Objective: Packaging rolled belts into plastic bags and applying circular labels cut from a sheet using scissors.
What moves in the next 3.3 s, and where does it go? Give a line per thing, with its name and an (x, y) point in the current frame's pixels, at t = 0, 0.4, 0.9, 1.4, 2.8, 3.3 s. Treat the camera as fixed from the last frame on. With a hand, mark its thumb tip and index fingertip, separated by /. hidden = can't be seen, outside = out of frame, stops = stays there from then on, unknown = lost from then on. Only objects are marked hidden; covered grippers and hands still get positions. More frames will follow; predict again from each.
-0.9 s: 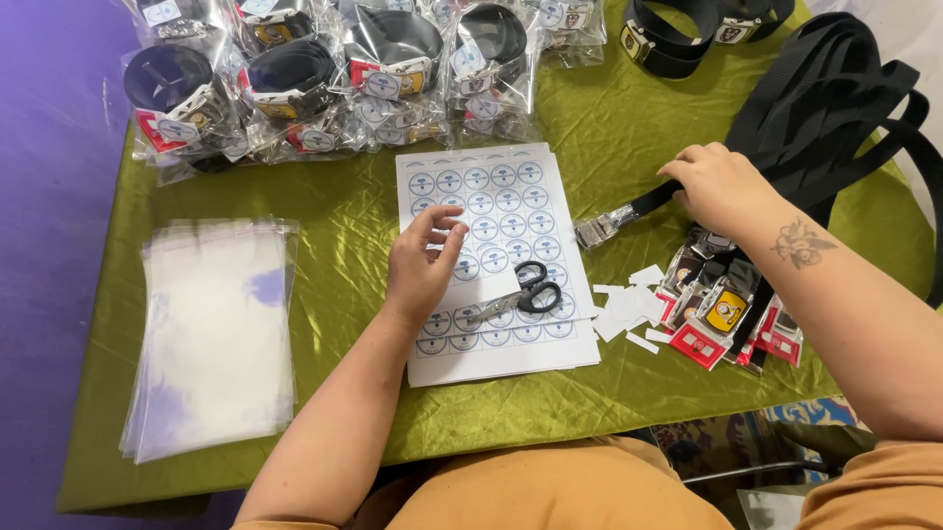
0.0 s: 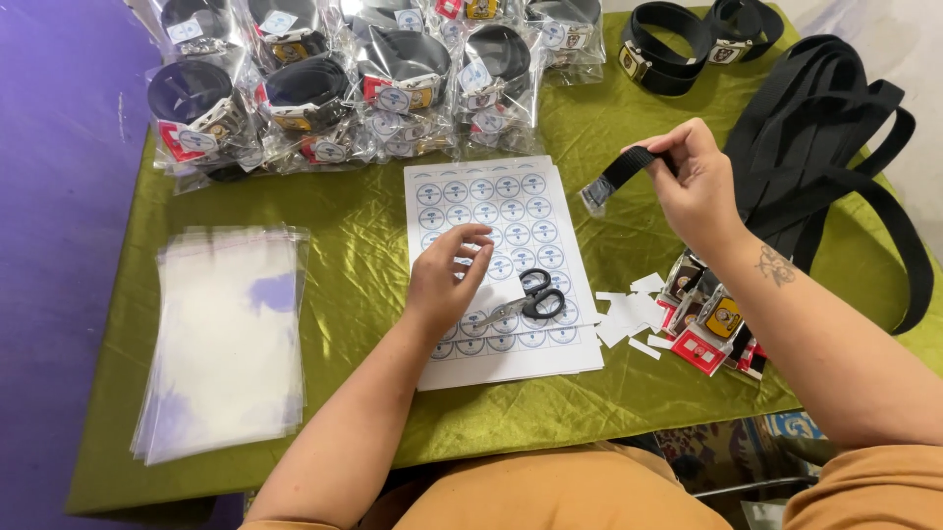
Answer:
black belt with metal buckle: (796, 199) (707, 182) (646, 190) (624, 179) (578, 152) (482, 260)
left hand: (490, 251)/(488, 231) (517, 270)/(496, 215) (507, 264)/(481, 214) (430, 225)/(434, 211) (463, 251)/(408, 208) (463, 255)/(458, 232)
right hand: (645, 156)/(654, 151) (565, 151)/(580, 145) (505, 190)/(517, 182) (529, 202)/(523, 183) (746, 17)/(733, 70) (553, 172)/(559, 197)

